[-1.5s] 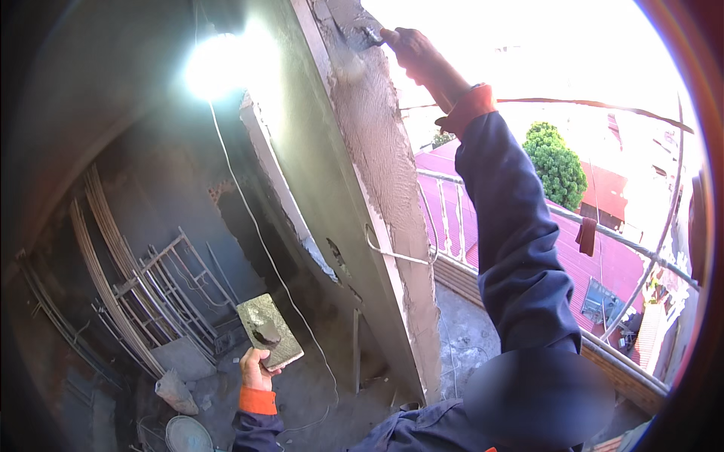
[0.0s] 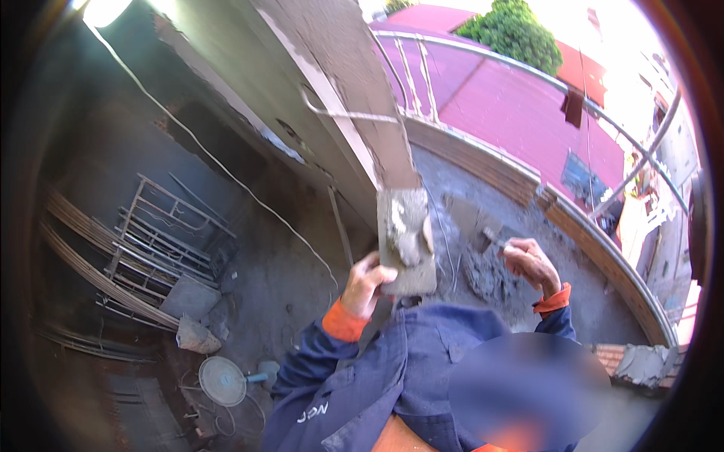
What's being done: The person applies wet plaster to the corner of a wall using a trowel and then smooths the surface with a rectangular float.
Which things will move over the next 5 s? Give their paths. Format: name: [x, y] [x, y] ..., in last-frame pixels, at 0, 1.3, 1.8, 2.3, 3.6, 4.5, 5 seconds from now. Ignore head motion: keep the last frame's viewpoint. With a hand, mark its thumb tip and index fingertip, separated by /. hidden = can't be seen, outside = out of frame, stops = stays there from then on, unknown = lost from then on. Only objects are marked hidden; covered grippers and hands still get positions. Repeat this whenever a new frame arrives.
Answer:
pointed trowel with wooden handle: [493, 241] [433, 148] [300, 164] [213, 242] [190, 238] [198, 235] [206, 236]
rectangular plastering float: [406, 241] [477, 236] [399, 6] hidden hidden hidden hidden
left hand: [390, 271]/[397, 256] [433, 276]/[445, 231] [342, 282]/[336, 218] [255, 305]/[248, 271] [216, 295]/[217, 257] [211, 286]/[222, 251] [218, 283]/[230, 255]
right hand: [505, 250]/[502, 261] [443, 218]/[437, 202] [401, 50]/outside unknown

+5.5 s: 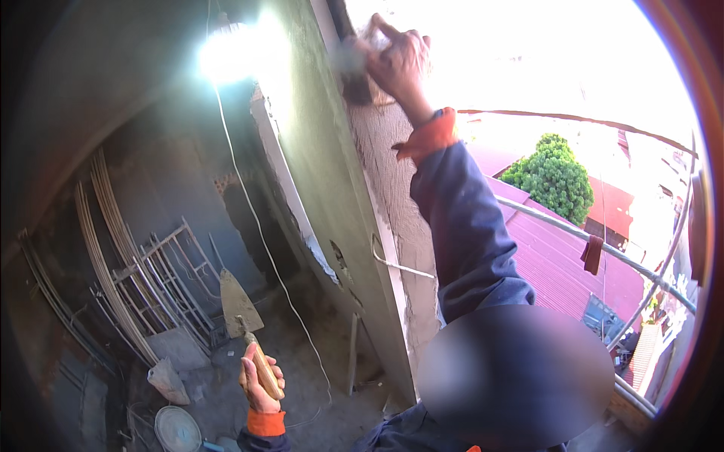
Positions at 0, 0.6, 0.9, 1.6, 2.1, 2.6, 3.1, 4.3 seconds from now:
pointed trowel with wooden handle: [244, 325] [243, 335] [238, 333] [235, 337] [232, 348] [229, 373] [251, 374] [336, 214]
rectangular plastering float: [371, 51] [367, 80] [387, 177] [376, 150] [358, 31] [377, 21] [401, 175] [465, 305]
bent metal rod clamp: [407, 269] [407, 269] [407, 269] [407, 269] [407, 269] [407, 269] [407, 269] [428, 245]
left hand: [239, 358]/[254, 343] [237, 364]/[253, 349] [231, 362]/[247, 350] [230, 366]/[242, 354] [232, 375]/[242, 363] [230, 395]/[240, 383] [247, 395]/[257, 385] [378, 239]/[366, 230]
right hand: [346, 42]/[378, 18] [353, 80]/[383, 54] [366, 192]/[393, 156] [356, 167]/[382, 130] [335, 35]/[363, 13] outside [391, 191]/[416, 158] [455, 311]/[479, 297]

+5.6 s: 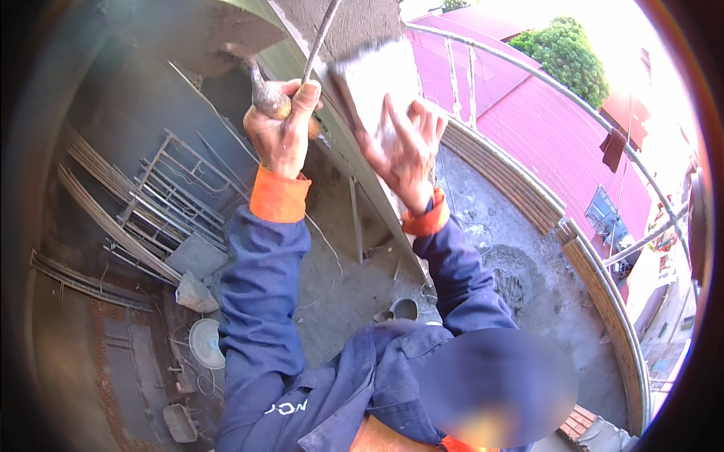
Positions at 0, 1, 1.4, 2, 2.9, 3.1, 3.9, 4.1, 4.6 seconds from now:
pointed trowel with wooden handle: [240, 56] [235, 63] [241, 62] [264, 89] [253, 69] [241, 67] [260, 75] [268, 79] [280, 85]
rectangular plastering float: [380, 99] [427, 96] [385, 136] [384, 129] [412, 187] [366, 97] [409, 170] [430, 162] [425, 120]
bent metal rod clamp: [325, 25] [320, 29] outside [311, 81] [317, 66] [340, 39] [323, 76] [325, 74] [331, 66]
right hand: [365, 136]/[389, 96] [403, 130]/[434, 93] [371, 161]/[398, 127] [370, 164]/[392, 130] [390, 198]/[423, 180] [342, 136]/[385, 103] [388, 186]/[418, 162] [408, 171]/[441, 151] [398, 136]/[431, 107]

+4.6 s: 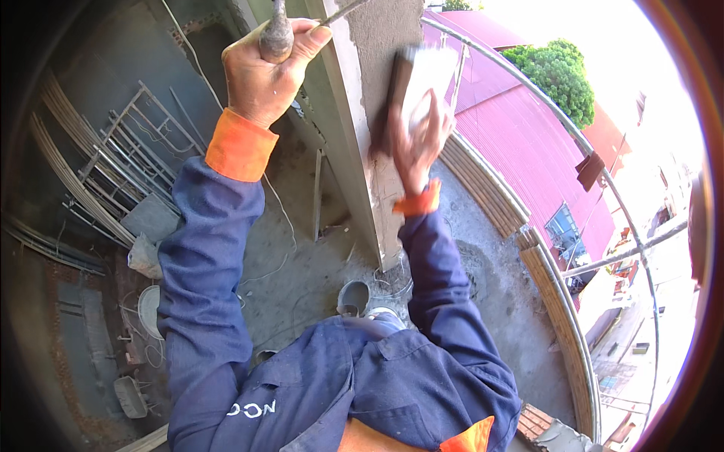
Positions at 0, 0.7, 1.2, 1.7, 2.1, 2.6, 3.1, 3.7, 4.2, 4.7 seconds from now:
pointed trowel with wooden handle: [276, 28] [257, 8] outside [237, 1] outside [282, 62] [288, 75] [294, 91] hidden hidden
rectangular plastering float: [417, 99] [385, 91] [360, 89] [368, 134] [391, 182] [426, 145] [409, 161] [388, 170] [480, 219] [476, 253]
bent metal rod clamp: [348, 9] [342, 7] [338, 6] [371, 9] [358, 23] [414, 58] [462, 100] [437, 106] hidden hidden
left hand: [323, 34]/[310, 26] [325, 31]/[312, 31] [311, 35]/[291, 26] [312, 40]/[293, 30] [316, 43]/[300, 31] [327, 49]/[312, 35] [327, 61]/[307, 42] [333, 65]/[311, 42] unknown
right hand: [385, 110]/[426, 88] [362, 108]/[401, 71] [328, 125]/[374, 100] [341, 158]/[379, 143] [366, 183]/[398, 172] [404, 154]/[443, 139] [387, 174]/[422, 154] [368, 190]/[397, 169] [470, 230]/[488, 213] [467, 255]/[486, 245]

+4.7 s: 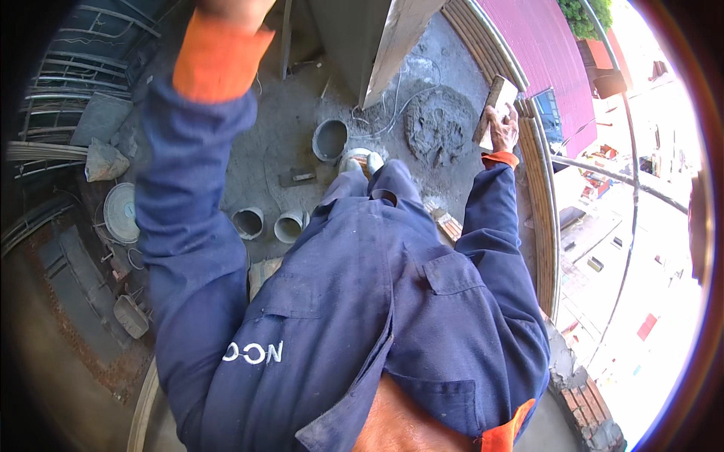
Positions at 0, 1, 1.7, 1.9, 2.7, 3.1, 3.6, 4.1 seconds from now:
pointed trowel with wooden handle: hidden [292, 204] [311, 230] [308, 219] [294, 211] [279, 166] [296, 142] [267, 175]
rectangular plastering float: [496, 111] [397, 131] [361, 142] [341, 139] [348, 140] [376, 138] [410, 52] outside
right hand: [486, 109]/[506, 105] [396, 133]/[392, 128] [362, 136]/[359, 137] [335, 136]/[346, 128] [336, 139]/[348, 131] [371, 140]/[374, 125] [393, 67]/[421, 54] outside

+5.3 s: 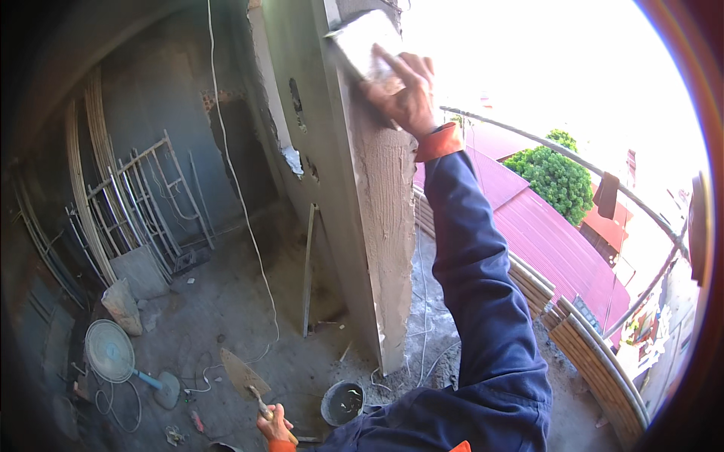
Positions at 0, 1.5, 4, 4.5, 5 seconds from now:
pointed trowel with wooden handle: [253, 390] [228, 340] hidden hidden hidden
rectangular plastering float: [371, 56] [364, 105] [384, 109] [417, 113] [385, 235]
left hand: [279, 404]/[274, 407] [255, 365]/[247, 363] unknown
right hand: [367, 85]/[381, 48] [367, 139]/[372, 105] [371, 119]/[366, 84] [384, 97]/[400, 59] [371, 257]/[393, 230]

